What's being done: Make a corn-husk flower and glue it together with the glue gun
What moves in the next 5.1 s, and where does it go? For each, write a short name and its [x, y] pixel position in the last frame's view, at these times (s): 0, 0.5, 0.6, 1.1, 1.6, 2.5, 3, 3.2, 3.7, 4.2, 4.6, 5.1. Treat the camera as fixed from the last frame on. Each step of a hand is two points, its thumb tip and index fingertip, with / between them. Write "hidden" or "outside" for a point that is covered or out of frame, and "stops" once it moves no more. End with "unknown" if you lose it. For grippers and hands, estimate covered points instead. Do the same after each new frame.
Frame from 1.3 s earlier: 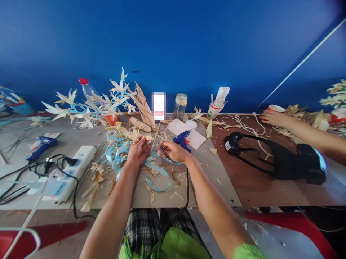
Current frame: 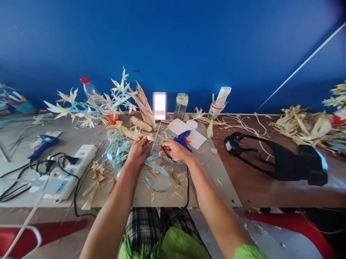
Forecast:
corn-husk flower: [139, 137] [139, 137] [139, 137] [143, 134] [142, 134] [151, 136] [152, 137] [152, 136] [154, 137] [151, 136] [153, 139] [158, 140]
small corn-husk petal: hidden hidden hidden hidden hidden [164, 142] [163, 146] [163, 146] [174, 135] [163, 146] [163, 149] [176, 136]
left hand: [148, 136]/[146, 139] [148, 136]/[145, 138] [148, 137]/[146, 138] [155, 139]/[150, 138] [155, 138]/[150, 138] [162, 141]/[160, 142] [163, 145]/[160, 145] [164, 144]/[160, 144] [164, 145]/[162, 147] [163, 144]/[160, 144] [164, 146]/[161, 146] [164, 145]/[165, 144]
right hand: [158, 155]/[160, 153] [160, 149]/[164, 149] [162, 149]/[165, 147] [165, 149]/[168, 140] [167, 141]/[167, 136] [166, 138]/[167, 142] [162, 143]/[163, 145] [161, 142]/[163, 144] [174, 134]/[176, 138] [163, 142]/[164, 144] [161, 142]/[163, 145] [178, 131]/[179, 136]

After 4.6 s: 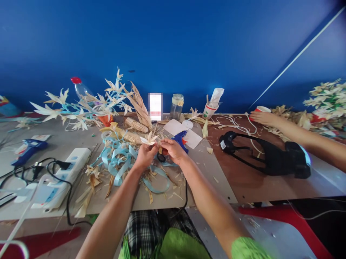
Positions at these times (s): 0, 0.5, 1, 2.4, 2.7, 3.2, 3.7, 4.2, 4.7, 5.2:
corn-husk flower: [150, 140] [155, 141] [161, 139] [162, 139] [161, 138] [160, 138] [160, 138] [154, 136] [155, 135] [150, 132]
blue glue gun: [181, 138] [181, 138] [181, 138] [181, 138] [181, 138] [181, 138] [181, 138] [180, 136] [179, 137] [179, 125]
white paper sheet: [174, 127] [174, 127] [174, 127] [174, 127] [174, 127] [174, 127] [174, 127] [174, 127] [174, 127] [171, 111]
small corn-husk petal: [160, 150] [173, 136] hidden hidden hidden hidden hidden hidden hidden hidden
left hand: [162, 146]/[158, 146] [161, 146]/[162, 144] [159, 143]/[158, 146] [159, 143]/[158, 141] [160, 145]/[159, 141] [160, 144]/[157, 142] [159, 144]/[155, 142] [154, 142]/[149, 140] [153, 141]/[149, 140] [149, 139]/[145, 138]
right hand: [159, 143]/[161, 145] [175, 131]/[176, 135] [171, 133]/[173, 136] [166, 135]/[167, 137] [166, 137]/[167, 137] [165, 137]/[165, 138] [167, 134]/[167, 136] [179, 138]/[185, 133] [177, 145]/[184, 139] [179, 132]/[180, 132]

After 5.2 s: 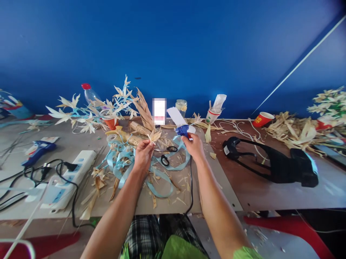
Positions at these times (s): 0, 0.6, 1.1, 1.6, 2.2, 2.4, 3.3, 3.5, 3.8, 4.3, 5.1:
blue glue gun: [183, 131] [190, 131] [186, 140] [189, 142] [194, 142] [191, 141] [185, 143] stops
white paper sheet: [176, 117] [168, 132] stops
right hand: [182, 137]/[184, 137] [188, 136]/[183, 134] [190, 139]/[180, 145] [193, 139]/[184, 145] [197, 138]/[186, 141] [195, 140]/[184, 143] [189, 142]/[181, 147] stops

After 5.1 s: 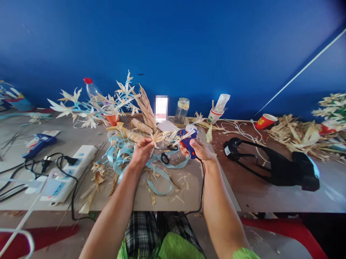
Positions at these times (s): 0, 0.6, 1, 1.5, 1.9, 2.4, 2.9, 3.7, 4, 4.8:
corn-husk flower: [158, 137] [157, 137] [159, 138] [160, 139] [162, 139] [164, 140] [164, 140] [165, 140] [167, 143] [168, 143]
blue glue gun: [187, 140] [196, 138] [186, 135] [188, 140] stops
left hand: [156, 144]/[152, 142] [155, 143]/[151, 142] [156, 144]/[151, 141] [159, 144]/[155, 142] [161, 145]/[158, 144] [161, 146]/[158, 144] [162, 146]/[158, 145] [162, 146]/[159, 144] [165, 148]/[162, 147] [166, 148]/[163, 146]
right hand: [191, 141]/[181, 147] [200, 134]/[184, 141] [182, 139]/[186, 140] [165, 145]/[165, 141] [163, 144]/[161, 144] [163, 147]/[161, 144] [160, 146]/[162, 144] [161, 145]/[163, 143] [178, 135]/[173, 140] [171, 140]/[172, 144]

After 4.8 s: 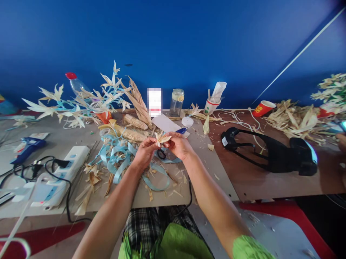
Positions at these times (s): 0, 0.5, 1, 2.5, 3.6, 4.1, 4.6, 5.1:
corn-husk flower: [162, 138] [161, 140] [163, 142] [159, 140] [158, 143] [158, 144] [159, 141] [160, 141]

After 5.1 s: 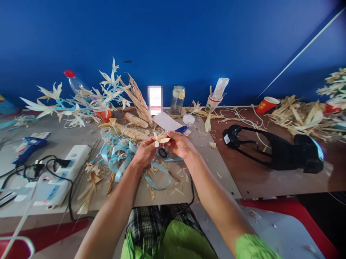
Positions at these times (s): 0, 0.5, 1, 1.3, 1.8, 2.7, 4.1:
corn-husk flower: [161, 139] [161, 139] [161, 139] [162, 140] [160, 140] [159, 137] [142, 129]
left hand: [159, 143]/[160, 140] [159, 143]/[159, 140] [160, 143]/[160, 142] [159, 142]/[160, 142] [159, 143]/[159, 144] [158, 142]/[157, 141] [144, 133]/[146, 133]
right hand: [167, 132]/[167, 137] [168, 129]/[164, 136] [164, 133]/[163, 139] [164, 134]/[166, 141] [164, 134]/[168, 141] [169, 128]/[165, 136] [177, 138]/[186, 133]

